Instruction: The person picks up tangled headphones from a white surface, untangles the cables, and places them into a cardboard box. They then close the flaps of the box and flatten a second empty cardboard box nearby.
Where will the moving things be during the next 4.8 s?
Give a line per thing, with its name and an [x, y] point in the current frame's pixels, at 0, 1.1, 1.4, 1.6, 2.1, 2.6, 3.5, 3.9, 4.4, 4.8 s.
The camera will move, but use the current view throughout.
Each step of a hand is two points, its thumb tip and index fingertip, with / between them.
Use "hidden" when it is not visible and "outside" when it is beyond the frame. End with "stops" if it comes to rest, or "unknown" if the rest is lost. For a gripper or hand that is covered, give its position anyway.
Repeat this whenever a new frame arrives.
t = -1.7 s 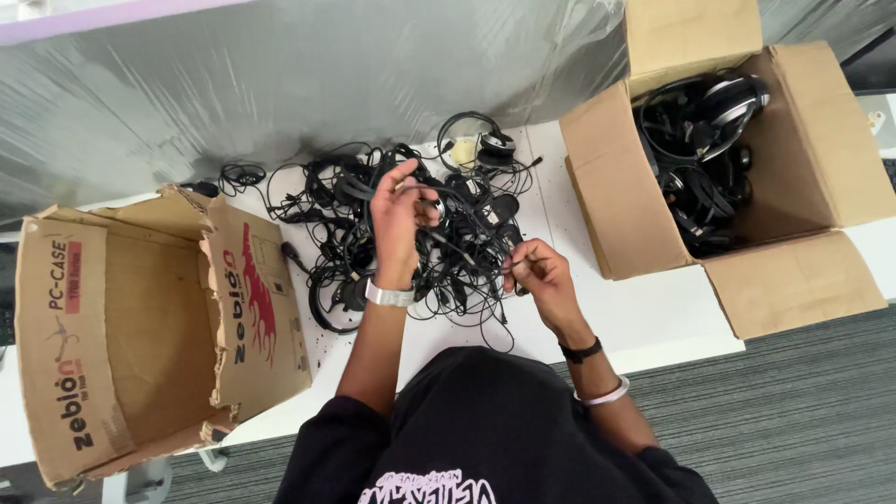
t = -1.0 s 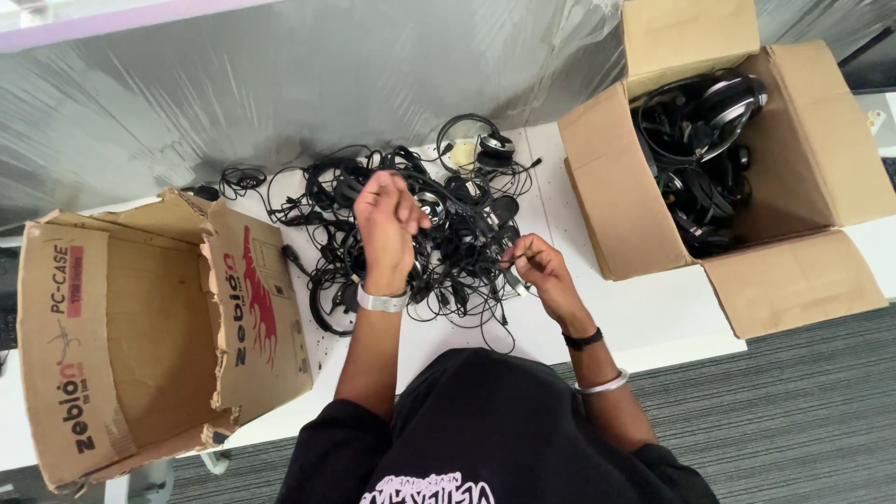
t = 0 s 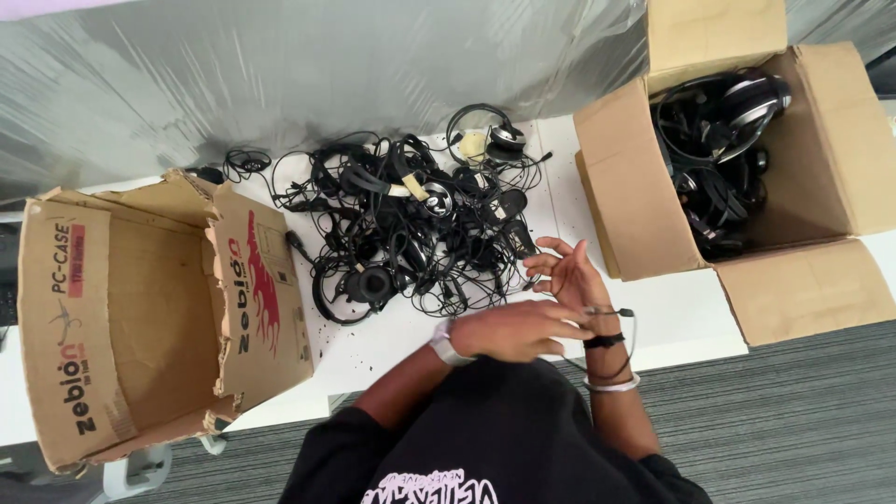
black headset with cable: hidden [404, 260] [438, 253] [440, 235] [423, 229] [461, 246] [507, 235] stops
left hand: [561, 356]/[592, 338] [402, 251]/[395, 253] [449, 241]/[433, 242] [455, 213]/[444, 215] [386, 168]/[406, 193] [408, 188]/[420, 203] [453, 220]/[439, 200] [505, 231]/[476, 201] [511, 253]/[498, 221] [511, 249]/[496, 218]
right hand: [586, 240]/[537, 245] [513, 292]/[519, 276] [483, 270]/[489, 221] [471, 259]/[467, 216] [510, 229]/[511, 189] [505, 230]/[491, 213] [542, 236]/[525, 191] [518, 250]/[498, 206] [525, 226]/[509, 225] [522, 226]/[530, 192]

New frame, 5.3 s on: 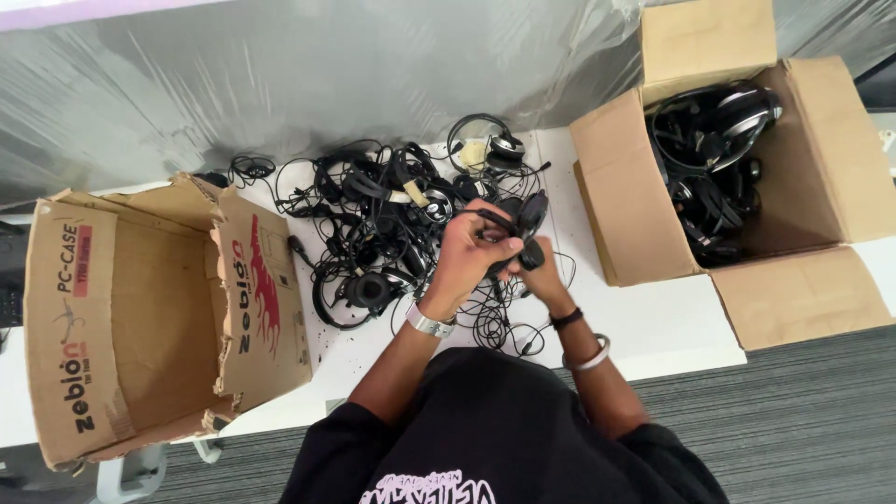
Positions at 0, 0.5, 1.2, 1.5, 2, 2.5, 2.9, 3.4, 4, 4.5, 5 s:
black headset with cable: [514, 232] [499, 216] [523, 256] [534, 263] [497, 231] [526, 253] [500, 227] [530, 249] [507, 222] [527, 245] [528, 257]
left hand: [520, 244]/[511, 226] [503, 220]/[492, 208] [527, 264]/[522, 255] [535, 278]/[526, 275] [495, 234]/[484, 224] [527, 266]/[524, 252] [497, 230]/[485, 218] [521, 263]/[522, 242] [508, 220]/[497, 208] [513, 247]/[515, 234] [531, 267]/[517, 238]
right hand: [505, 252]/[503, 250] [517, 257]/[525, 255] [551, 220]/[551, 219] [536, 221]/[538, 218] [496, 290]/[488, 280] [534, 218]/[532, 215] [491, 284]/[485, 280] [547, 227]/[535, 212] [508, 266]/[496, 270] [542, 217]/[545, 215] [562, 203]/[546, 198]

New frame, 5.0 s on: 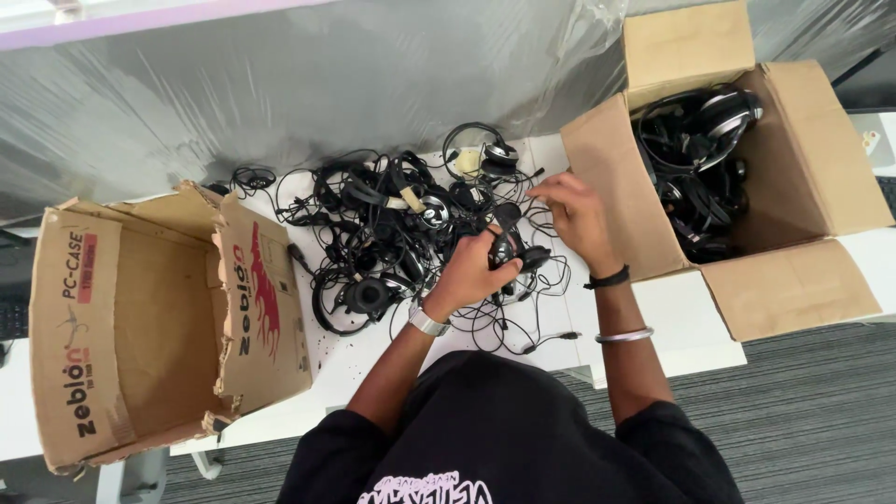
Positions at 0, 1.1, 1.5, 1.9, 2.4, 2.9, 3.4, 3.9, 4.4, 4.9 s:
black headset with cable: [515, 258] [506, 243] [520, 254] [492, 232] [521, 260] [514, 241] [519, 255] [519, 244] [509, 242] [515, 248]
left hand: [518, 267]/[504, 240] [516, 232]/[498, 225] [520, 245]/[510, 230] [489, 216]/[475, 211] [521, 249]/[509, 237] [508, 222]/[499, 225] [525, 243]/[512, 229] [519, 225]/[506, 223] [500, 224]/[488, 222] [511, 231]/[500, 230]
right hand: [545, 203]/[529, 199] [545, 239]/[540, 231] [521, 227]/[518, 228] [507, 286]/[497, 280] [528, 230]/[524, 226] [513, 277]/[503, 287] [564, 263]/[552, 258] [526, 253]/[521, 252] [518, 273]/[525, 272] [513, 263]/[504, 261]

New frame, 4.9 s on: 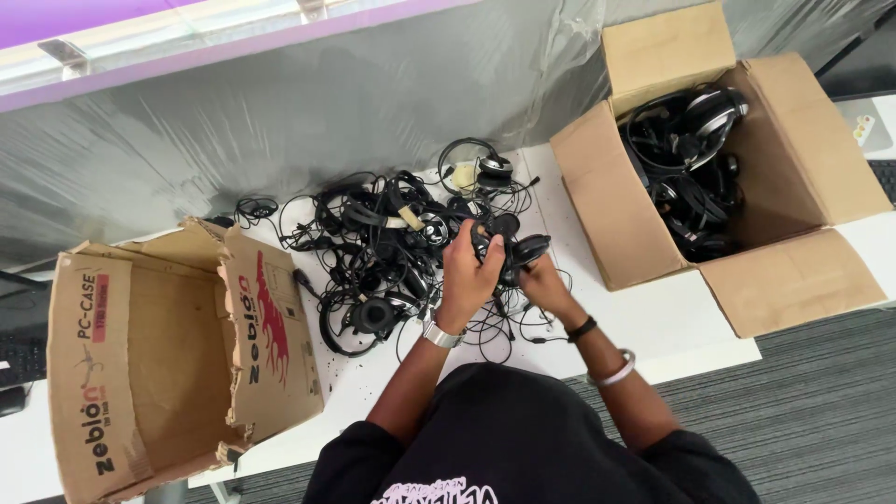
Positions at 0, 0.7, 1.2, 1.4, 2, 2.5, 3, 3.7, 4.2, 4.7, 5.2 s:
black headset with cable: [508, 253] [521, 270] [495, 240] [505, 251] [508, 256] [505, 254] [523, 265] [505, 242] [534, 277] [495, 246] [532, 273]
left hand: [501, 238]/[491, 237] [520, 253]/[508, 245] [488, 222]/[475, 224] [497, 231]/[485, 228] [498, 234]/[488, 238] [494, 231]/[482, 235] [512, 245]/[507, 244] [493, 221]/[483, 224] [525, 255]/[516, 249] [484, 228]/[475, 230] [525, 254]/[514, 253]
right hand: [509, 268]/[500, 266] [534, 241]/[536, 234] [494, 300]/[488, 294] [518, 268]/[527, 259] [515, 255]/[507, 250] [518, 283]/[525, 279] [520, 249]/[519, 253] [510, 297]/[502, 288] [535, 240]/[531, 235] [504, 298]/[499, 291] [542, 244]/[543, 237]

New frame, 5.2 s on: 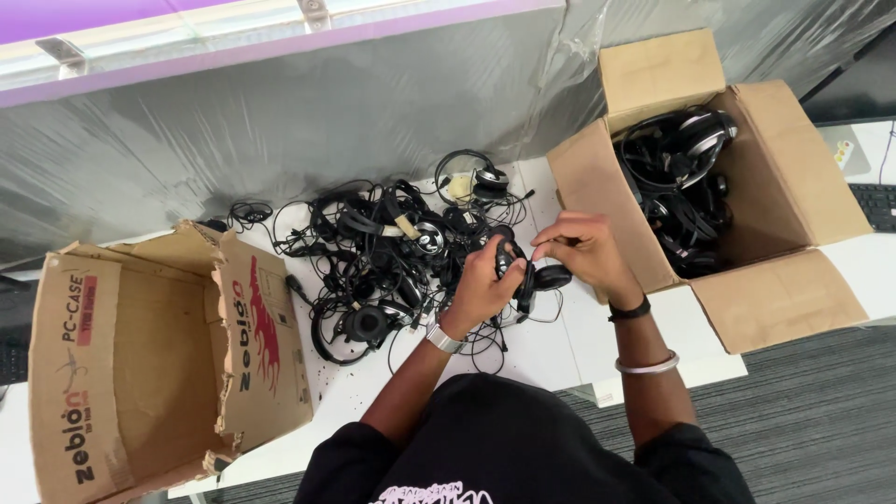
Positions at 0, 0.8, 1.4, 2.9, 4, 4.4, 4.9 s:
black headset with cable: [526, 277] [485, 249] [521, 280] [500, 247] [527, 249] [533, 261] [526, 257]
left hand: [520, 259]/[509, 258] [476, 229]/[465, 229] [519, 265]/[507, 263] [478, 236]/[483, 235] [516, 260]/[514, 253] [518, 272]/[518, 265] [518, 262]/[511, 260]
right hand: [537, 249]/[537, 242] [499, 318]/[497, 307] [520, 263]/[517, 251] [538, 267]/[542, 263] [519, 270]/[543, 259] [522, 277]/[536, 236] [523, 259]/[523, 248]

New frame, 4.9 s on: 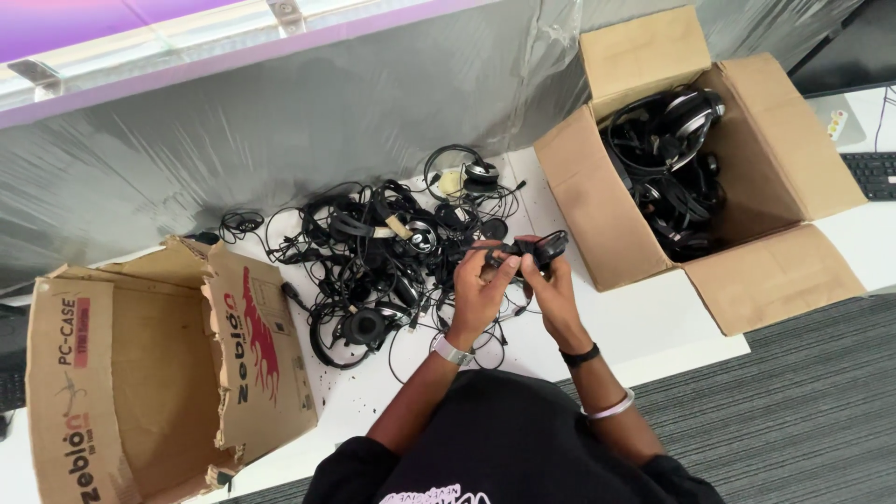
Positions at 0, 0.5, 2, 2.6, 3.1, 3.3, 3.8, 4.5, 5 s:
black headset with cable: [524, 253] [517, 251] [700, 244] [682, 233] [686, 235] hidden hidden hidden hidden
plain open cardboard box: [686, 174] [686, 174] [686, 174] [686, 174] [697, 181] [686, 199] [683, 209] [698, 193] [716, 199]
left hand: [516, 259]/[508, 257] [503, 250]/[500, 253] [641, 238]/[648, 222] [641, 220]/[635, 197] [653, 297]/[648, 281] [657, 313]/[652, 311] [664, 329]/[652, 305] [565, 226]/[552, 222] [677, 237]/[661, 199]
right hand: [522, 256]/[522, 244] [513, 267]/[524, 250] [728, 275]/[750, 252] [712, 238]/[719, 223] [779, 278]/[850, 281] [798, 295]/[809, 291] [829, 330]/[825, 322] [790, 274]/[842, 258] [827, 290]/[812, 279]

